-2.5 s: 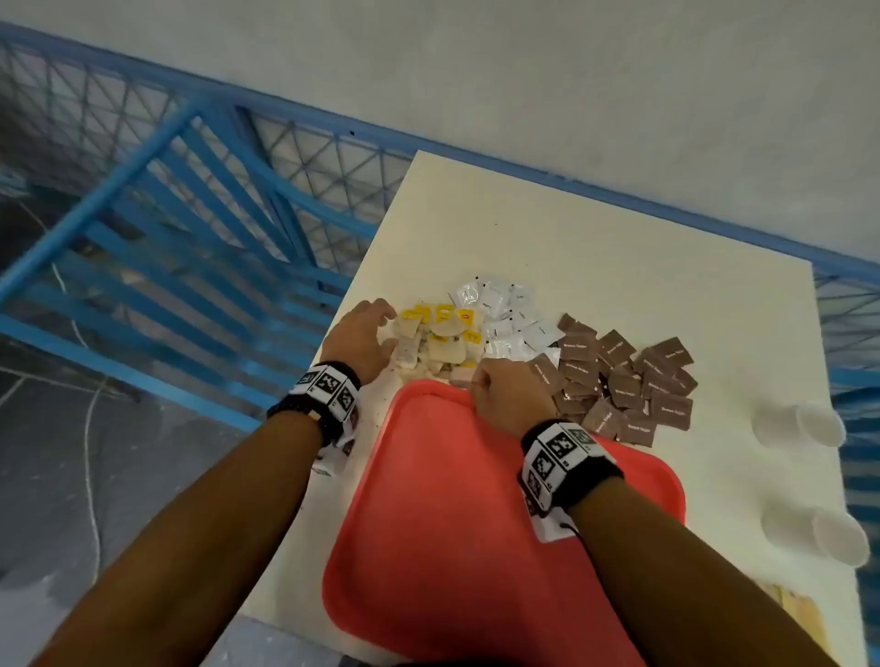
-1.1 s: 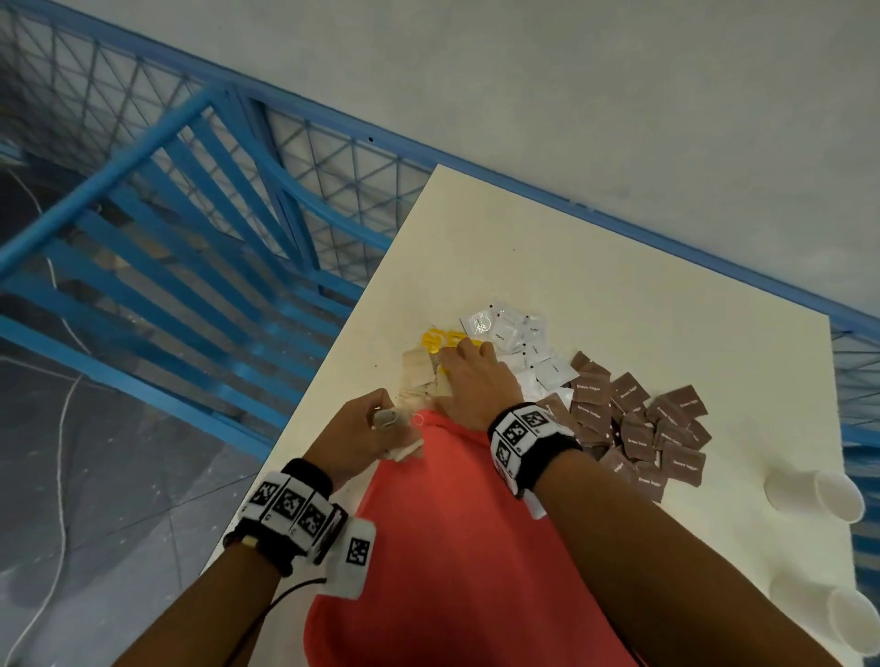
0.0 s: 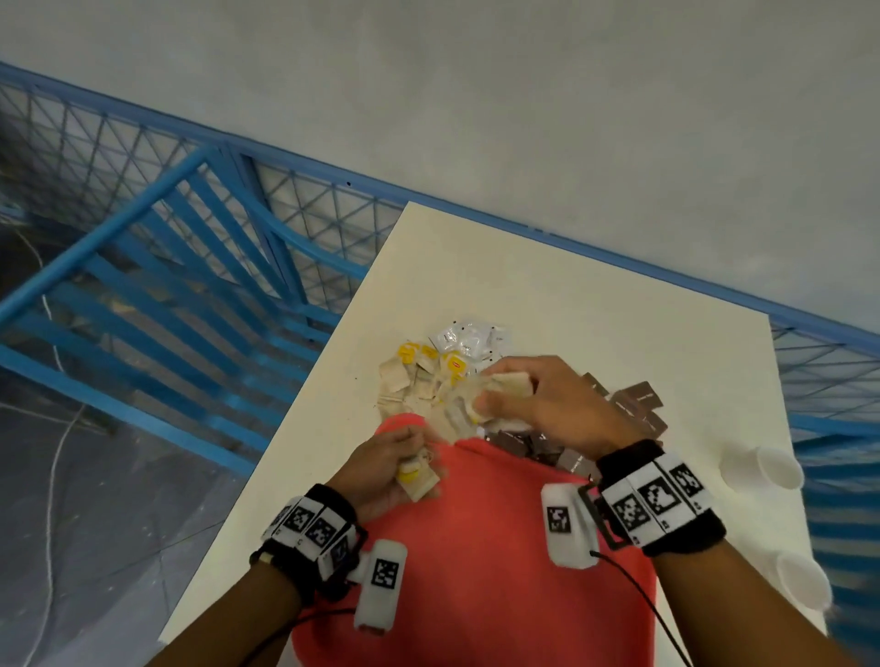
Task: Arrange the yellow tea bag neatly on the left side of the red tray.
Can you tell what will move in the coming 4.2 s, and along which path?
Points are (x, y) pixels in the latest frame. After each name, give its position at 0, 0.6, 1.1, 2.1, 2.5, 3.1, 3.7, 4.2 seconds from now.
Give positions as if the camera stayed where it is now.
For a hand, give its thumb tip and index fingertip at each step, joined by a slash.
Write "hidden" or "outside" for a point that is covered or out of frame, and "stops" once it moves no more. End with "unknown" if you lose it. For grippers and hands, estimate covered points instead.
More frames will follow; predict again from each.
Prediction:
bunch of tea bags: (417, 476) (438, 529) (433, 508) (445, 482) (442, 491) (368, 468) (343, 476) (334, 469)
plain beige tea bag: hidden hidden (515, 509) (499, 487) (498, 489) (451, 466) (399, 442) (398, 443)
left hand: (428, 439)/(443, 443) (473, 492)/(481, 499) (459, 514)/(471, 493) (486, 477)/(488, 471) (486, 497)/(486, 466) (398, 466)/(394, 474) (360, 476)/(342, 501) (361, 446)/(356, 474)
right hand: (475, 402)/(476, 390) (474, 496)/(486, 463) (537, 506)/(519, 497) (517, 490)/(507, 484) (508, 490)/(500, 495) (450, 475)/(452, 490) (403, 443)/(404, 451) (408, 447)/(404, 447)

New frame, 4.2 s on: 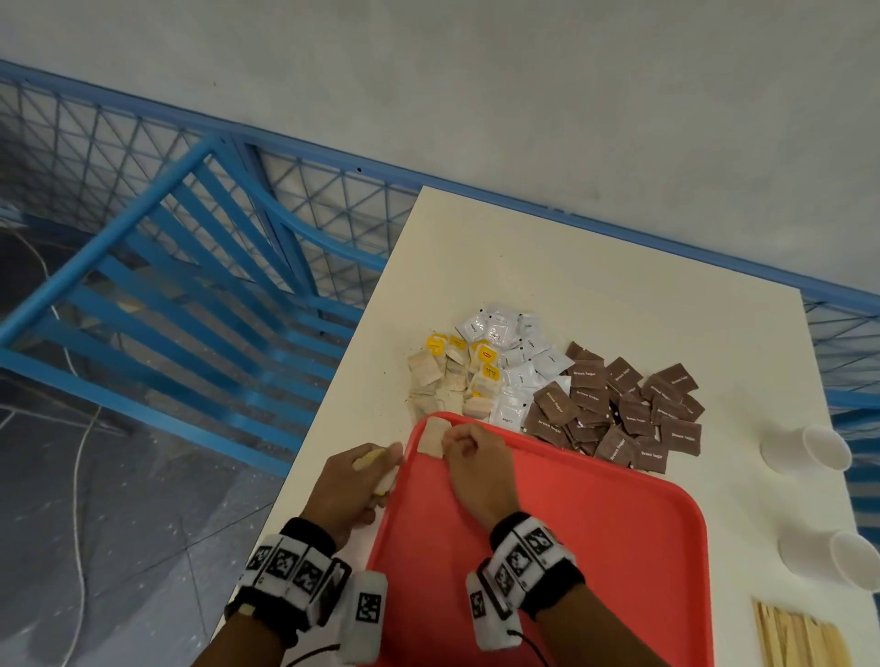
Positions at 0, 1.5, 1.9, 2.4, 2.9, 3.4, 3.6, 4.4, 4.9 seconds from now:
bunch of tea bags: (375, 468) (501, 433) (465, 419) (410, 448) (409, 453) (446, 472) (484, 491) (521, 454) (480, 449)
tea bag with yellow tag: hidden (562, 439) (525, 423) (459, 442) (459, 440) hidden hidden hidden hidden
tea bag with yellow tag: hidden hidden hidden hidden hidden hidden hidden (582, 455) (545, 449)
left hand: (402, 443)/(398, 471) (550, 435)/(543, 438) (510, 417)/(502, 432) (426, 448)/(423, 449) (427, 454)/(427, 443) (446, 405)/(490, 431) (496, 424)/(531, 454) (580, 449)/(567, 448) (534, 447)/(531, 447)
right hand: (448, 441)/(443, 441) (580, 471)/(572, 456) (526, 447)/(517, 438) (457, 452)/(460, 461) (452, 441)/(474, 450) (515, 456)/(520, 461) (528, 471)/(537, 482) (606, 454)/(595, 445) (550, 467)/(538, 459)

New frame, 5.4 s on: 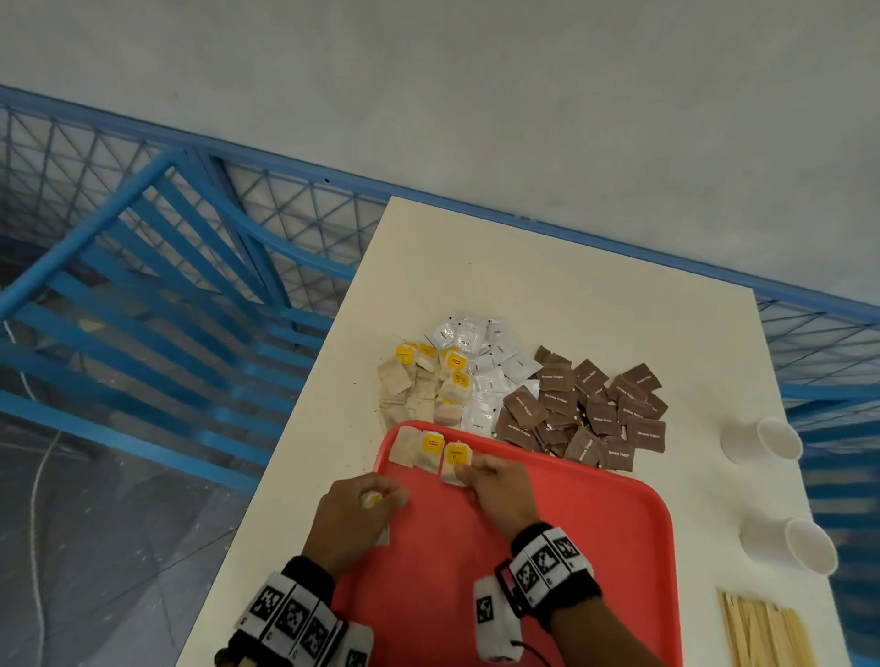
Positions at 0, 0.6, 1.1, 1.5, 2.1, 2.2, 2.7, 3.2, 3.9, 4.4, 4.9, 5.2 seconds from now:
bunch of tea bags: (373, 503) (385, 503) (430, 521) (475, 545) (471, 485) (467, 494) (428, 486) (348, 502) (330, 513) (353, 509) (433, 531) (465, 538)
plain beige tea bag: hidden hidden hidden (496, 501) (533, 476) (512, 492) (473, 516) (433, 504) (394, 472) stops
tea bag with yellow tag: hidden hidden hidden hidden hidden hidden hidden hidden hidden (357, 493) (442, 512) (515, 496)
left hand: (406, 493)/(403, 498) (407, 461)/(413, 485) (429, 423)/(480, 470) (507, 472)/(512, 516) (527, 477)/(509, 497) (518, 497)/(488, 502) (477, 510)/(460, 499) (383, 501)/(379, 512) (366, 508)/(359, 519) (340, 432)/(385, 473) (433, 435)/(470, 476) (494, 448)/(513, 488)
right hand: (458, 472)/(458, 479) (452, 457)/(471, 467) (474, 546)/(440, 498) (517, 510)/(515, 514) (551, 502)/(546, 495) (559, 513)/(535, 463) (465, 534)/(464, 523) (433, 509)/(438, 526) (393, 479)/(410, 482) (413, 472)/(411, 482) (442, 518)/(453, 516) (524, 474)/(522, 473)

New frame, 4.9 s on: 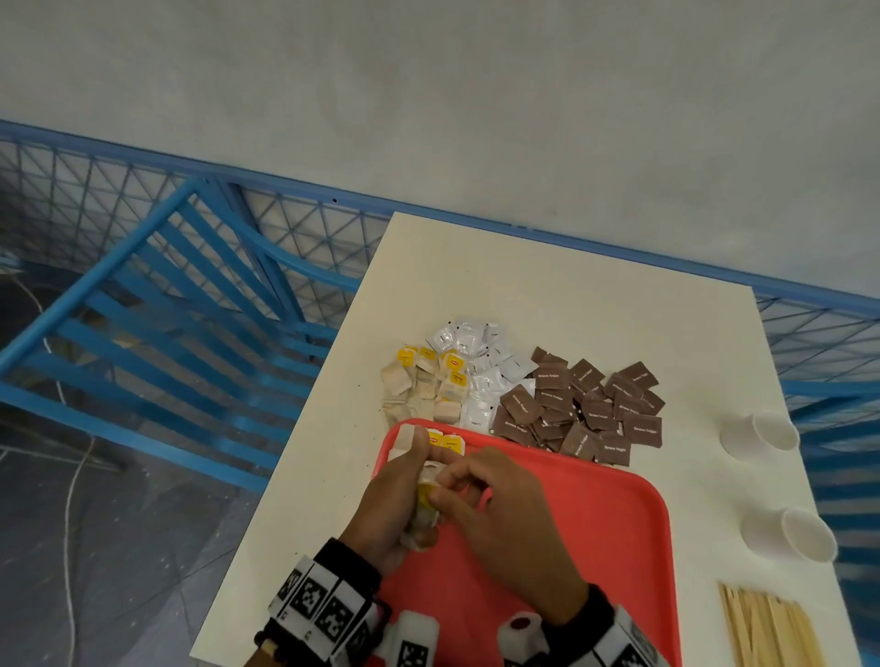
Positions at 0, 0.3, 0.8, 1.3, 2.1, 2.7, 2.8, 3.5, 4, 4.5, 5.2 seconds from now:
bunch of tea bags: (424, 512) (451, 515) (453, 452) (393, 431) (349, 521) (348, 521) (356, 516) (440, 526) (439, 441) (399, 433) (371, 521)
tea bag with yellow tag: (430, 492) (492, 471) (499, 447) (447, 419) (425, 476) (421, 473) stops
tea bag with yellow tag: hidden hidden hidden hidden hidden hidden hidden hidden (496, 448) (458, 431) (449, 482)
left hand: (423, 423)/(459, 462) (477, 432)/(497, 470) (510, 453)/(503, 449) (438, 416)/(438, 431) (376, 486)/(380, 499) (339, 443)/(386, 476) (338, 434)/(397, 467) (460, 469)/(479, 480) (492, 440)/(491, 434) (444, 419)/(441, 426) (394, 482)/(396, 512)
right hand: (431, 497)/(440, 495) (503, 453)/(500, 452) (504, 440)/(504, 440) (449, 437)/(451, 440) (429, 486)/(436, 500) (434, 470)/(442, 477) (431, 464)/(439, 471) (441, 517)/(445, 517) (502, 449)/(498, 429) (464, 441)/(463, 442) (451, 484)/(453, 493)

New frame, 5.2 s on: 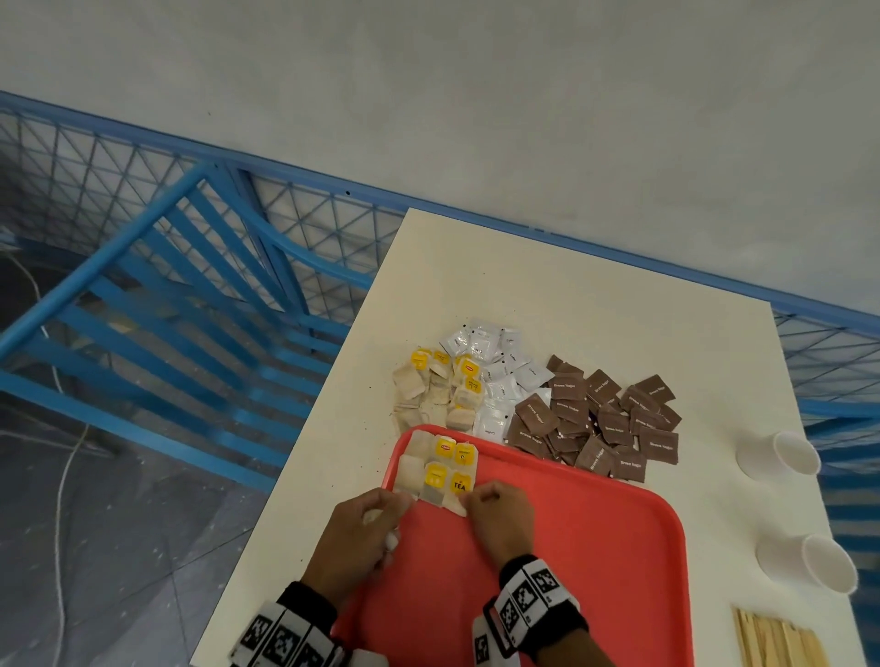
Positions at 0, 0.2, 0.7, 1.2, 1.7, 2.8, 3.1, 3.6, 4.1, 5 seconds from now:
bunch of tea bags: (385, 534) (386, 531) (446, 530) (469, 554) (455, 511) (451, 470) (420, 463) (342, 540) (337, 534) (440, 532)
tea bag with yellow tag: hidden hidden hidden (515, 518) (512, 515) (520, 487) (480, 460) (404, 511) (400, 505) hidden
left hand: (410, 493)/(411, 524) (384, 463)/(418, 500) (430, 450)/(485, 492) (490, 477)/(491, 532) (508, 496)/(496, 534) (502, 459)/(500, 468) (469, 453)/(469, 464) (376, 529)/(375, 545) (372, 519)/(369, 544) (426, 452)/(470, 494)
right hand: (462, 494)/(465, 503) (460, 493)/(478, 503) (457, 526)/(456, 501) (535, 504)/(534, 511) (527, 545)/(531, 499) (515, 497)/(512, 502) (477, 468)/(477, 475) (407, 519)/(413, 535) (410, 507)/(425, 514) (467, 562)/(442, 540)

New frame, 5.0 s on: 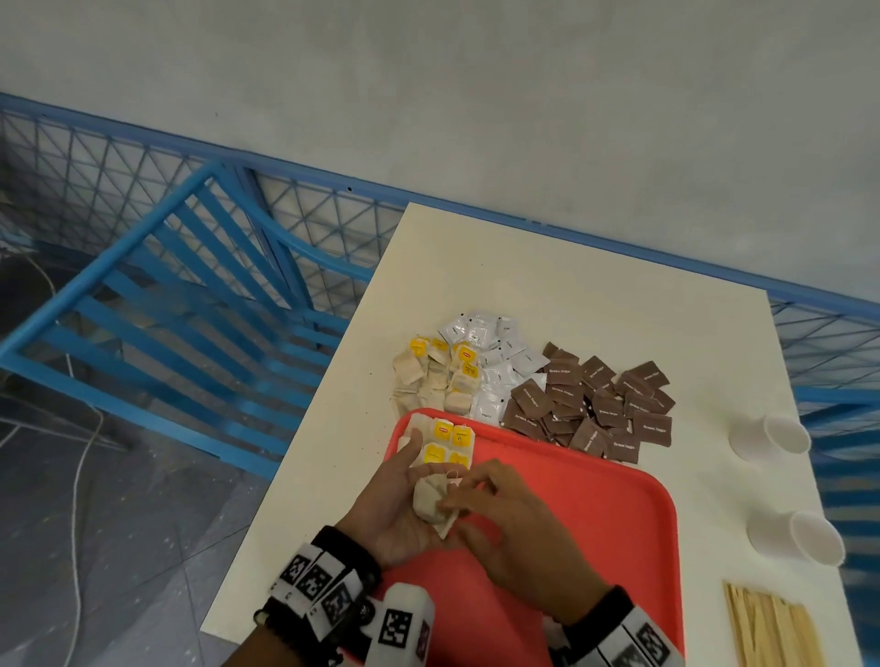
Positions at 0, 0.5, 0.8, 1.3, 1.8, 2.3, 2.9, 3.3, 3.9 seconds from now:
bunch of tea bags: (435, 502) (462, 503) (450, 510) (439, 464) (420, 452) (370, 499) (385, 505) (404, 499) (488, 514)
plain beige tea bag: hidden hidden (490, 479) (484, 472) (462, 494) (425, 501) (418, 490) hidden hidden
left hand: (422, 427)/(464, 467) (442, 424)/(496, 470) (468, 438)/(484, 468) (481, 464)/(467, 485) (454, 468)/(444, 470) (400, 509)/(393, 513) (400, 506)/(402, 492) (373, 425)/(436, 458) (506, 492)/(527, 480)
right hand: (460, 528)/(436, 508) (447, 526)/(448, 504) (494, 478)/(489, 486) (527, 509)/(509, 460) (456, 495)/(462, 500) (436, 512)/(431, 517) (424, 502)/(446, 500) (511, 490)/(511, 487) (545, 512)/(546, 507)

